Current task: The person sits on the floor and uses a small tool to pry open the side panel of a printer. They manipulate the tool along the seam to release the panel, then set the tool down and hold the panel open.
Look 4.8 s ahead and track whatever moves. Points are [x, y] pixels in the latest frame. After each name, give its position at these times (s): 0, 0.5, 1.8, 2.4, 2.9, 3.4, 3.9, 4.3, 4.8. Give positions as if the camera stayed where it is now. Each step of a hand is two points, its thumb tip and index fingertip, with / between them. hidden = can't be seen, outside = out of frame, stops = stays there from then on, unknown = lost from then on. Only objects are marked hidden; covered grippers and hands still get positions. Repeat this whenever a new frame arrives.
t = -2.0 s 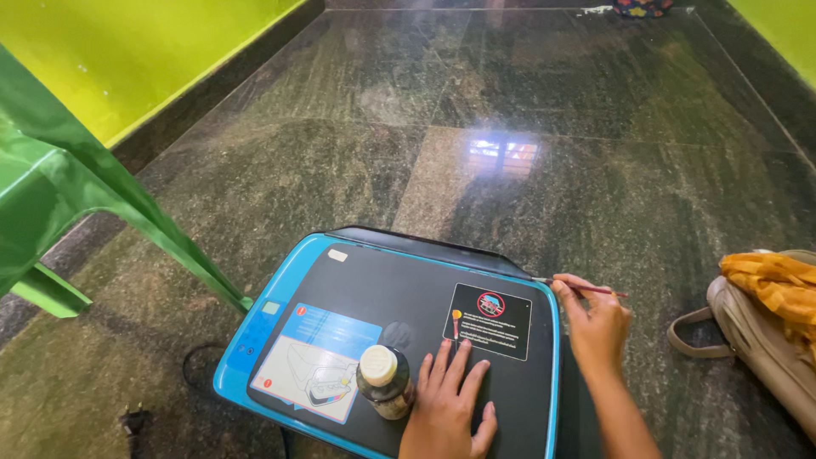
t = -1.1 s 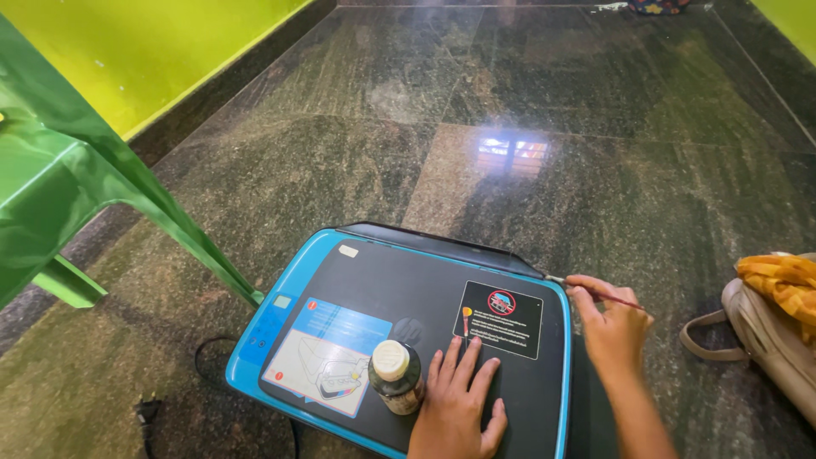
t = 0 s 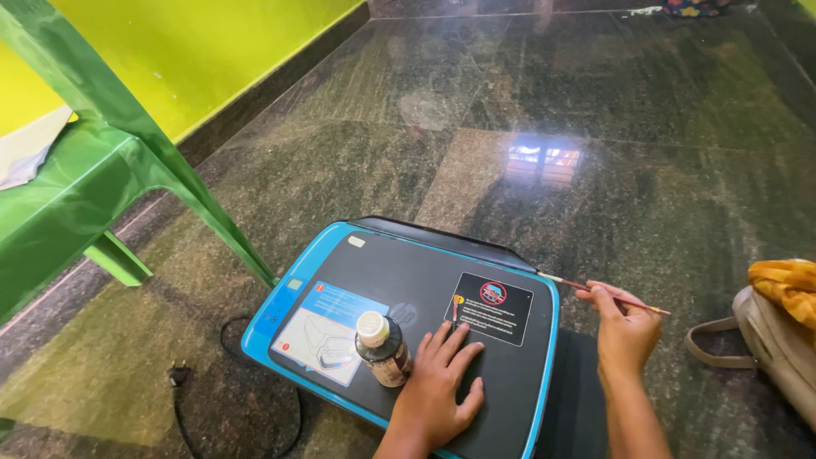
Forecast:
red-handled paintbrush: [604, 293] [605, 292] [576, 262] [520, 247] [523, 251] [604, 288] stops
right hand: [599, 287]/[593, 283] [599, 285]/[591, 280] [541, 286]/[549, 269] [489, 275]/[502, 251] [487, 272]/[503, 261] [616, 289]/[611, 272] [614, 290]/[613, 283] stops

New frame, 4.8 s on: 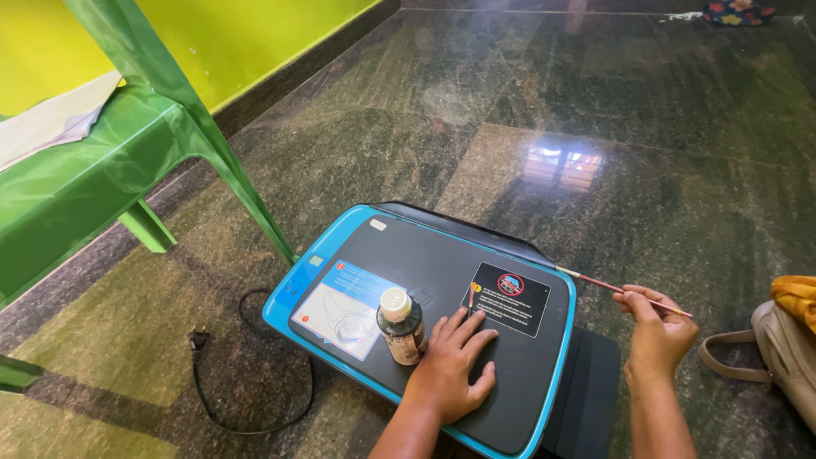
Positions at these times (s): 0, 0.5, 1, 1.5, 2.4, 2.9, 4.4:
right hand: [634, 294]/[631, 287] [618, 287]/[607, 282] [622, 281]/[613, 276] [628, 284]/[616, 277] [622, 274]/[623, 282] [614, 275]/[614, 284] [637, 274]/[631, 291]

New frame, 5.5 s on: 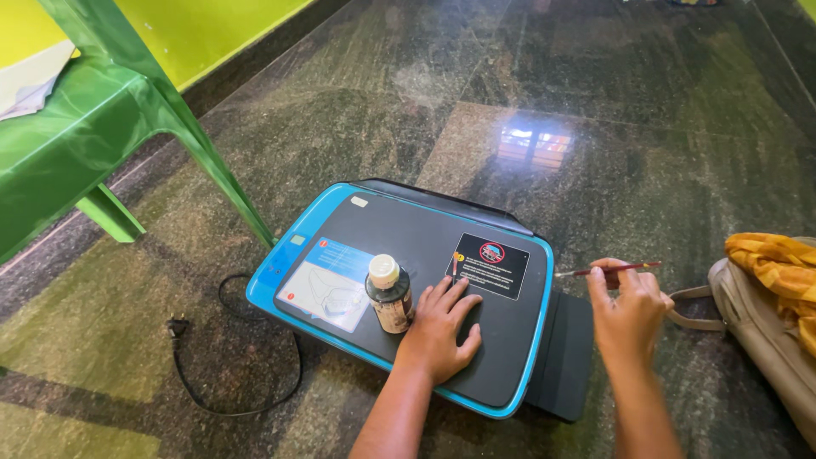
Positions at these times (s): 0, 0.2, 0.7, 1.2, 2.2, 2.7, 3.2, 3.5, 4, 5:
red-handled paintbrush: [608, 269] [602, 269] [608, 275] [614, 272] [611, 279] [608, 291] [612, 288] [610, 289] [605, 295] [606, 304]
right hand: [595, 270]/[600, 267] [588, 271]/[590, 268] [595, 272]/[598, 269] [601, 273]/[601, 269] [598, 275]/[601, 276] [596, 290]/[596, 287] [599, 288]/[599, 283] [597, 287]/[597, 283] [599, 286]/[598, 288] [594, 296]/[590, 301]

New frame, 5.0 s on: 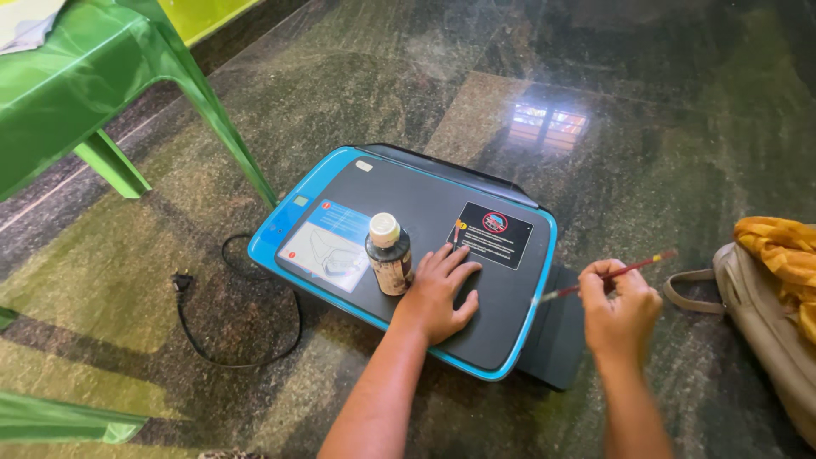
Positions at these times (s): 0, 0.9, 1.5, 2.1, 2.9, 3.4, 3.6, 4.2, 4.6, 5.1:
red-handled paintbrush: [604, 277] [569, 381] [633, 371] [581, 386] [566, 393] [573, 384] [563, 386] [589, 385] stops
left hand: [474, 295]/[476, 266] [474, 294]/[476, 265] [423, 329]/[431, 318] [374, 301]/[350, 265] stops
right hand: [593, 269]/[588, 273] [547, 360]/[547, 348] [590, 355]/[585, 347] [548, 377]/[551, 370] [534, 385]/[539, 377] [532, 375]/[530, 370] [527, 382]/[529, 376] [549, 375]/[551, 369] [548, 379]/[540, 375] [548, 372]/[549, 367]

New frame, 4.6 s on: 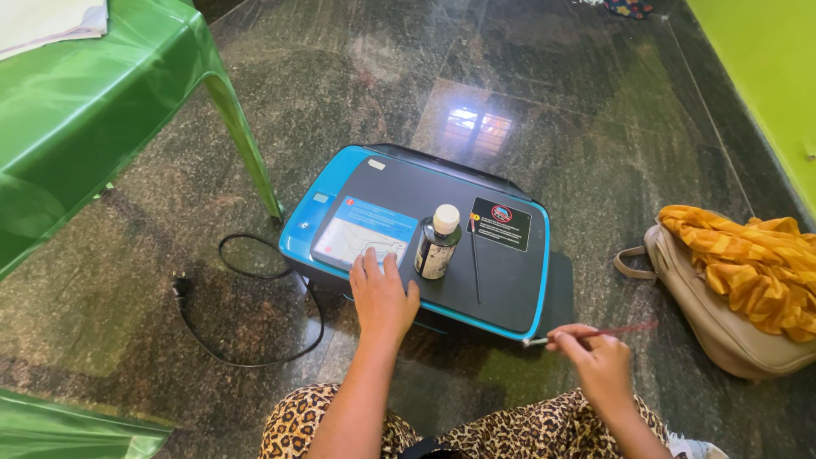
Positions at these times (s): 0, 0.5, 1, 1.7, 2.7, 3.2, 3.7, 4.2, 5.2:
red-handled paintbrush: [590, 333] [596, 331] [589, 333] [592, 331] [571, 327] [562, 318] [554, 313] [544, 302] [532, 306]
right hand: [564, 333]/[554, 332] [568, 326]/[564, 324] [564, 328]/[561, 327] [569, 328]/[566, 326] [543, 327]/[540, 326] [532, 320]/[526, 317] [527, 323]/[528, 321] [516, 309]/[510, 308] [508, 312]/[508, 314]

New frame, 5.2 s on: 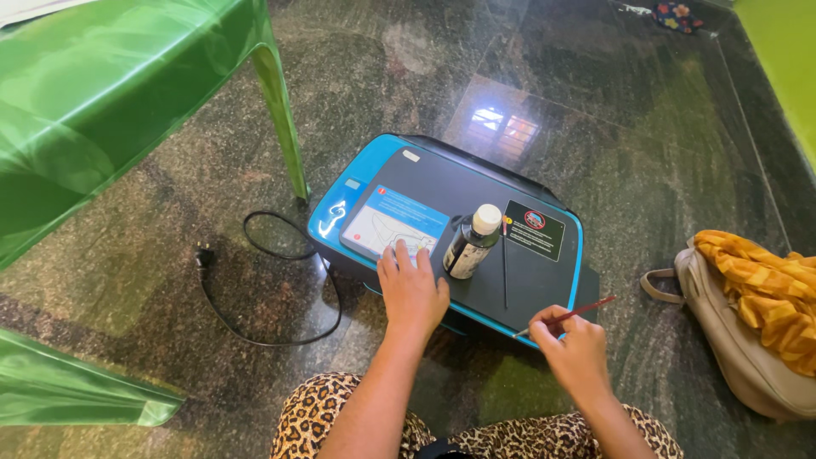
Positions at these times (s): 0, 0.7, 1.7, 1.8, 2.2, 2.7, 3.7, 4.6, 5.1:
red-handled paintbrush: [564, 317] [536, 306] [531, 302] [536, 305] [507, 300] [512, 305] [515, 253] [638, 339] [676, 342]
dark bottle with white cap: [472, 244] [472, 244] [472, 244] [472, 244] [472, 244] [472, 244] [490, 246] [616, 327] [625, 332]
left hand: [441, 282]/[420, 250] [441, 282]/[421, 248] [439, 276]/[418, 244] [432, 274]/[412, 243] [395, 274]/[384, 247] [436, 285]/[415, 252] [423, 301]/[418, 269] [437, 298]/[431, 266] [439, 297]/[431, 268]
right hand: [538, 322]/[536, 323] [513, 313]/[510, 312] [502, 304]/[494, 303] [510, 310]/[507, 307] [484, 302]/[478, 299] [504, 296]/[493, 277] [463, 252]/[510, 233] [594, 323]/[637, 318] [630, 324]/[662, 320]

